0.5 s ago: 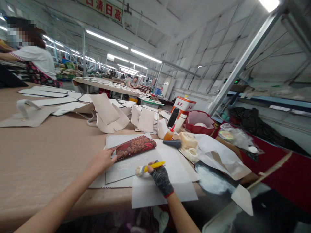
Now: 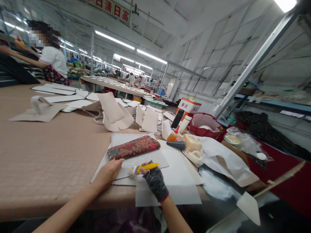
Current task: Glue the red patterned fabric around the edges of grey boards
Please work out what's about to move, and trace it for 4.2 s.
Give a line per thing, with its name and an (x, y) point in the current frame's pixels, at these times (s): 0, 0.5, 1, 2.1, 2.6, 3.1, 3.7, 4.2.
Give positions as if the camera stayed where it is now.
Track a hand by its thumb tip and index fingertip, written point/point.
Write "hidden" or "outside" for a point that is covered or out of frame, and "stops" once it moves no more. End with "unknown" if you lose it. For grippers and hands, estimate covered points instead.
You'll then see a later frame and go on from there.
yellow-handled glue brush: (145, 168) (131, 167) (129, 166) (191, 161) (183, 164) (172, 168) (171, 162) (141, 168)
red patterned fabric with grey backing: (138, 163) (138, 163) (138, 163) (143, 153) (136, 146) stops
left hand: (120, 164)/(124, 161) (114, 159)/(118, 156) (116, 162)/(120, 159) (122, 153)/(121, 155) (119, 152)/(117, 151) (120, 166)/(123, 162) stops
right hand: (143, 166)/(144, 166) (127, 167)/(127, 167) (124, 167)/(126, 169) (190, 158)/(190, 161) unknown

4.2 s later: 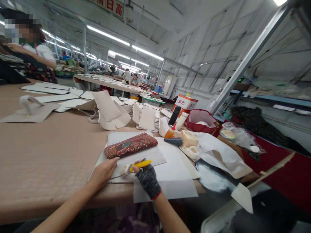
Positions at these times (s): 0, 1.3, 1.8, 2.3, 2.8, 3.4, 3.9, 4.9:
yellow-handled glue brush: (138, 166) (174, 154) (172, 156) (172, 156) (124, 166) (141, 162) (167, 157) (201, 154)
red patterned fabric with grey backing: (138, 160) (137, 162) (136, 147) (133, 146) (131, 146) (131, 146) (131, 146) hidden
red patterned fabric with grey backing: hidden hidden hidden (134, 162) (134, 162) (134, 162) (134, 162) (134, 144)
left hand: (116, 164)/(119, 160) (114, 170)/(115, 171) (114, 152)/(115, 153) (115, 154)/(113, 148) (118, 159)/(122, 158) (117, 161)/(122, 159) (115, 172)/(119, 170) (113, 151)/(113, 151)
right hand: (137, 164)/(138, 164) (169, 153)/(171, 156) (167, 154)/(167, 157) (168, 154)/(171, 157) (118, 167)/(119, 168) (136, 162)/(136, 162) (160, 156)/(162, 157) (198, 149)/(196, 153)

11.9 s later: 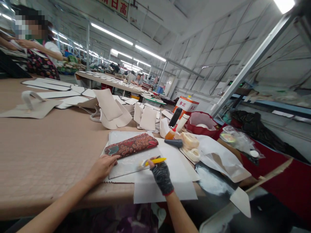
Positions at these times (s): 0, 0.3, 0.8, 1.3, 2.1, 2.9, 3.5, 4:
yellow-handled glue brush: (153, 162) (150, 162) (126, 165) (177, 155) (177, 158) (167, 159) (161, 160) (141, 165)
red patterned fabric with grey backing: (134, 164) (134, 164) (134, 164) (134, 164) (144, 160) (136, 144) (132, 145) (132, 145)
left hand: (116, 161)/(120, 157) (115, 162)/(119, 158) (114, 161)/(118, 157) (115, 169)/(115, 171) (120, 161)/(121, 163) (116, 150)/(116, 153) (119, 161)/(123, 159) (117, 162)/(121, 159)
right hand: (151, 161)/(151, 161) (145, 160)/(147, 163) (119, 167)/(122, 169) (173, 153)/(175, 156) (174, 157)/(174, 159) unknown

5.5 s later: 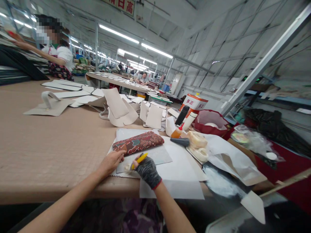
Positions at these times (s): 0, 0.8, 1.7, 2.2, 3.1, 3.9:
yellow-handled glue brush: (138, 161) (180, 155) (176, 159) (174, 156) (127, 162) (131, 162)
red patterned fabric with grey backing: (151, 157) (148, 156) (142, 142) (138, 143) stops
left hand: (123, 156)/(127, 155) (124, 157)/(124, 162) (123, 148)/(125, 142) (125, 158)/(128, 155) (120, 157)/(126, 151) (121, 155)/(125, 150)
right hand: (135, 161)/(136, 161) (180, 152)/(181, 154) (173, 157)/(174, 159) (168, 154)/(170, 156) (126, 161)/(127, 161) (126, 163)/(127, 162)

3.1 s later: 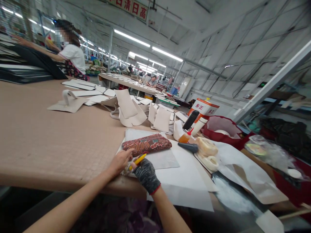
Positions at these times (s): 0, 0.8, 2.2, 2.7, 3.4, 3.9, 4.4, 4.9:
yellow-handled glue brush: (137, 162) (140, 162) hidden (240, 183) (184, 162) (167, 160) (136, 162) (151, 161)
red patterned fabric with grey backing: (158, 160) (158, 160) hidden (150, 144) (147, 144) stops

